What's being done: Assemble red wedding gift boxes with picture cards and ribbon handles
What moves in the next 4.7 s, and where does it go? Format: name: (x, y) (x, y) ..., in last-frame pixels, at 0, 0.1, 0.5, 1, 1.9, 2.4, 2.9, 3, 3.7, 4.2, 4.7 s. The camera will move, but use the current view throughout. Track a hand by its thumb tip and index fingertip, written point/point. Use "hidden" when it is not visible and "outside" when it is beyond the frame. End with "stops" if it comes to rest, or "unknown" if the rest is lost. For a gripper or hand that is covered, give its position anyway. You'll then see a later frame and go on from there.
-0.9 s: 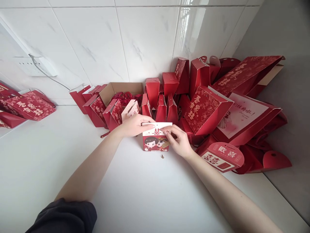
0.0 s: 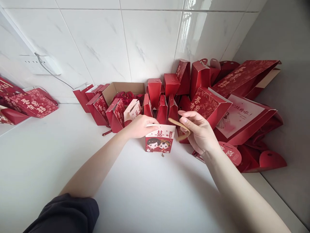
tan ribbon handle: (185, 130) (186, 133) (173, 127) (166, 119) (163, 126) (163, 123) (161, 123) (161, 122) (161, 124) (160, 122) (161, 121)
left hand: (158, 127)/(159, 128) (159, 127)/(160, 128) (159, 127)/(159, 129) (157, 127)/(166, 116) (157, 126)/(163, 121) (158, 126)/(164, 114) (158, 125)/(164, 112) (158, 126)/(162, 107) (158, 126)/(164, 112) (159, 126)/(164, 113) (158, 127)/(156, 131)
right hand: (181, 119)/(185, 116) (179, 121)/(183, 117) (174, 124)/(176, 121) (168, 110)/(167, 108) (165, 123)/(163, 123) (166, 119)/(161, 119) (163, 121)/(160, 119) (164, 121)/(161, 118) (168, 125)/(156, 126) (165, 124)/(158, 123) (167, 118)/(162, 121)

